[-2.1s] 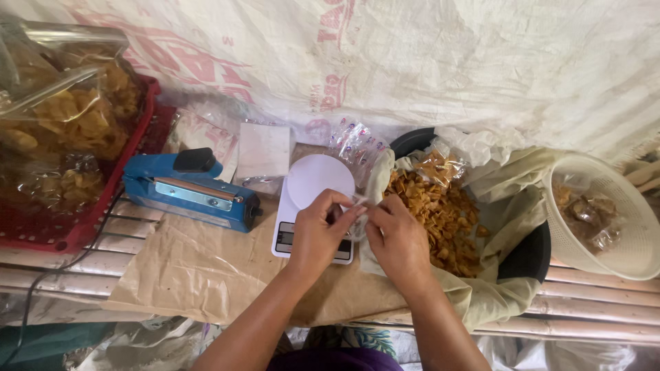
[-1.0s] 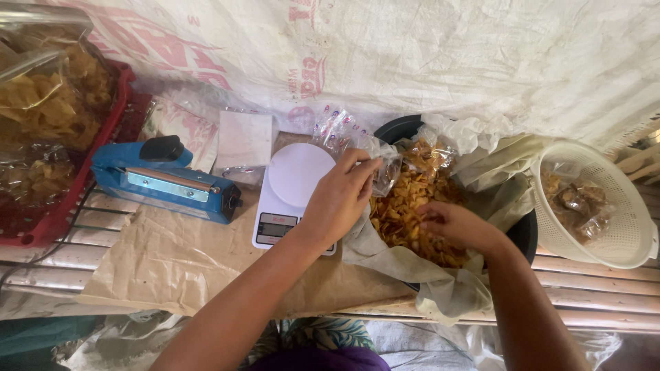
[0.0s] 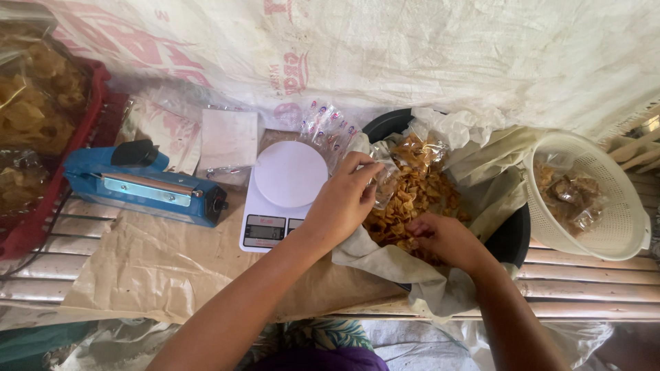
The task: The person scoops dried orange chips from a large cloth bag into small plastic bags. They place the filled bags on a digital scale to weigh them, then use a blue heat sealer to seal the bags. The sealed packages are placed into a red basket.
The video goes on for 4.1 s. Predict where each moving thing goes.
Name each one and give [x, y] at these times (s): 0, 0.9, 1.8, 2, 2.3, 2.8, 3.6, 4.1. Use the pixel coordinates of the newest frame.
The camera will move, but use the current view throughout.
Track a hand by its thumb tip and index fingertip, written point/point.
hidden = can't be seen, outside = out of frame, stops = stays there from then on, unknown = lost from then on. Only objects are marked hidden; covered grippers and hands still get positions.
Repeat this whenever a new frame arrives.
small clear plastic bag: [385, 180] [376, 169] [379, 164] stops
left hand: [374, 191]/[383, 166] [369, 178]/[373, 151] [372, 169]/[374, 143] stops
right hand: [417, 243]/[410, 229] [413, 204]/[409, 192] [394, 187]/[390, 171] [404, 203]/[397, 187] [404, 178]/[400, 171] [383, 190]/[389, 180] [385, 188]/[388, 181] [373, 201]/[369, 176]

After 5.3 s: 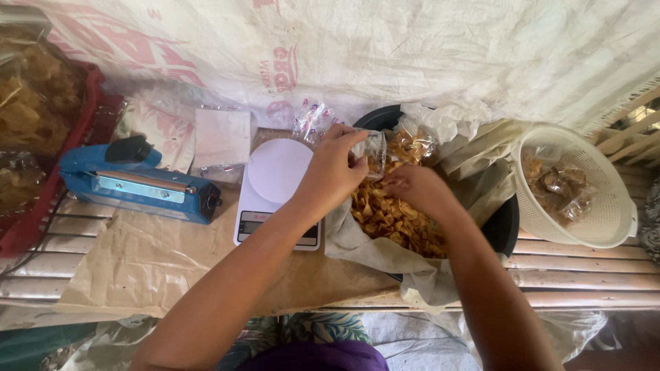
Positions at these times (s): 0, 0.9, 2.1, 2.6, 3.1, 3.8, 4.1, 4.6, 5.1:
small clear plastic bag: [372, 154] [381, 164] [375, 167] [375, 168] [378, 174] [373, 134] [363, 140] [364, 147] [380, 152]
left hand: [365, 160]/[367, 136] [373, 171]/[376, 147] [367, 172]/[369, 149] [367, 172]/[369, 149] [370, 178]/[373, 155] [365, 143]/[368, 114] [356, 147]/[358, 118] [358, 152]/[361, 122] [374, 158]/[376, 130]
right hand: [386, 190]/[386, 182] [410, 216]/[418, 203] [427, 176]/[421, 171] [427, 195]/[423, 190] [426, 181]/[425, 181] [358, 170]/[353, 153] [401, 201]/[391, 198] [381, 213]/[372, 182] [389, 204]/[386, 192]

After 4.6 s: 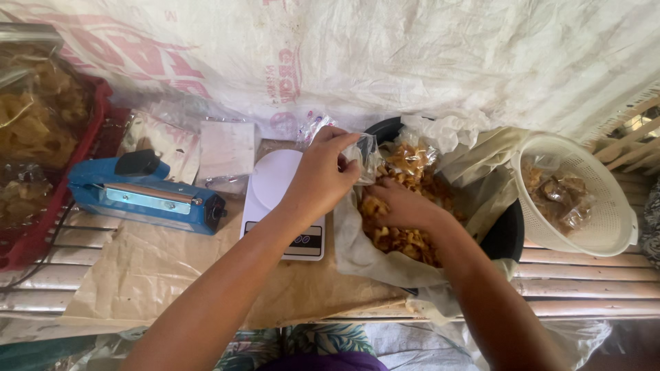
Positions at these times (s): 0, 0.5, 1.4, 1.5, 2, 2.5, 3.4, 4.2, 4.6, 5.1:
small clear plastic bag: [363, 159] [379, 164] [393, 191] [393, 187] [385, 172] [388, 183] [388, 182] [383, 173] stops
left hand: [357, 164]/[360, 135] [373, 170]/[375, 143] [391, 201]/[393, 172] [392, 199]/[393, 172] [379, 176]/[379, 153] [381, 188]/[382, 164] [381, 185]/[382, 162] [378, 177]/[378, 154] stops
right hand: [380, 224]/[370, 193] [388, 214]/[385, 202] [416, 184]/[409, 169] [406, 184]/[401, 168] [387, 207]/[385, 187] [417, 178]/[416, 172] [419, 204]/[417, 200] [390, 209]/[385, 196] [406, 222]/[393, 200] [419, 216]/[414, 211]

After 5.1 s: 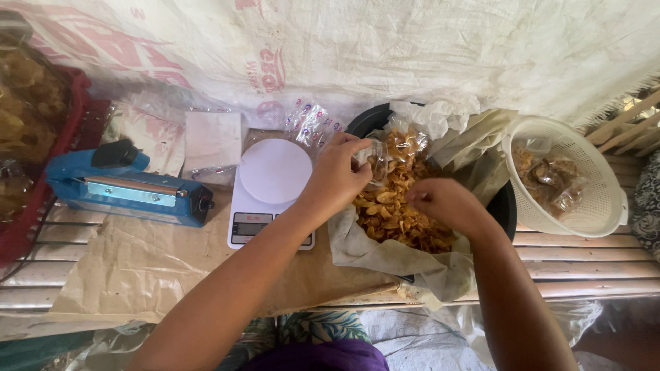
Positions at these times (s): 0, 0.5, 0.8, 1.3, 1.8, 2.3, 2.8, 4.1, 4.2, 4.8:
small clear plastic bag: [374, 163] [378, 167] [378, 169] [383, 171] [375, 156] [376, 165] [380, 173] [389, 169] [387, 170] [384, 177]
left hand: [368, 166]/[369, 144] [374, 169]/[375, 146] [370, 172]/[372, 148] [380, 187]/[385, 159] [367, 163]/[369, 138] [370, 168]/[371, 146] [372, 174]/[374, 151] [383, 175]/[386, 154] [380, 173]/[382, 149] [381, 180]/[383, 157]
right hand: [412, 206]/[408, 200] [393, 200]/[397, 184] [395, 194]/[397, 184] [401, 173]/[405, 172] [387, 204]/[385, 195] [389, 203]/[385, 198] [410, 164]/[411, 170] [412, 158]/[414, 146] [414, 166]/[413, 156] [423, 178]/[424, 177]

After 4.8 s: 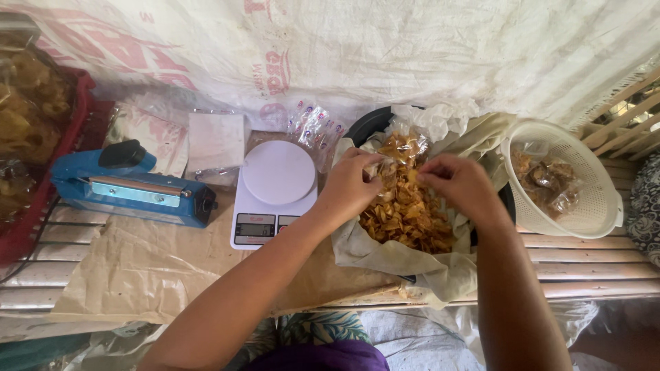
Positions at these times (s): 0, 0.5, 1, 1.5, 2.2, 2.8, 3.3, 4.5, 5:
small clear plastic bag: [383, 177] [383, 175] [387, 180] [385, 179] [378, 168] [379, 172] [382, 177] [356, 165] [279, 163]
left hand: [379, 180]/[382, 157] [378, 177]/[379, 155] [382, 182]/[383, 161] [382, 185]/[382, 164] [369, 171]/[371, 151] [372, 176]/[373, 155] [377, 183]/[379, 162] [345, 168]/[345, 138] [268, 187]/[268, 159]
right hand: [421, 178]/[422, 177] [413, 210]/[415, 208] [426, 222]/[427, 216] [427, 215]/[428, 214] [393, 217]/[392, 204] [420, 195]/[423, 186] [413, 172]/[415, 168] [370, 178]/[371, 174] [306, 160]/[298, 151]

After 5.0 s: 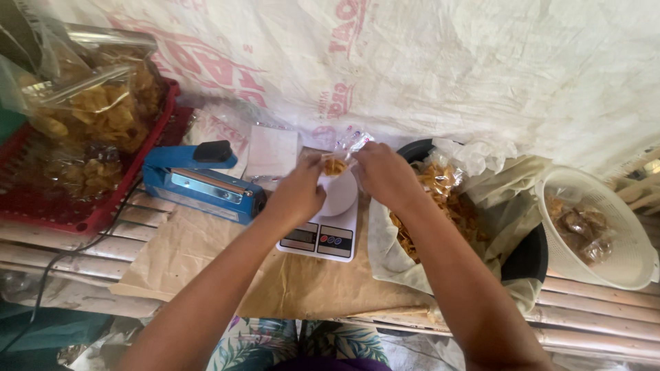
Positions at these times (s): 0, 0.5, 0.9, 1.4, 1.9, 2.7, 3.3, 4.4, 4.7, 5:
small clear plastic bag: [335, 165] [331, 172] [331, 172] [327, 173] [334, 170] [422, 159] [424, 171] [389, 171] [394, 177] [390, 176]
left hand: [321, 186]/[324, 160] [315, 172]/[320, 152] [302, 179]/[318, 172] [321, 196]/[330, 176] [324, 170]/[325, 163] [409, 160]/[417, 147] [415, 175]/[419, 158] [378, 170]/[384, 154] [383, 175]/[390, 158] [380, 175]/[388, 158]
right hand: [361, 166]/[353, 157] [407, 181]/[403, 175] [444, 202]/[435, 192] [420, 208]/[404, 195] [403, 222]/[393, 204] [436, 199]/[432, 191] [446, 174]/[442, 167] [427, 194]/[430, 192] [425, 204]/[428, 202] [444, 217]/[450, 215]

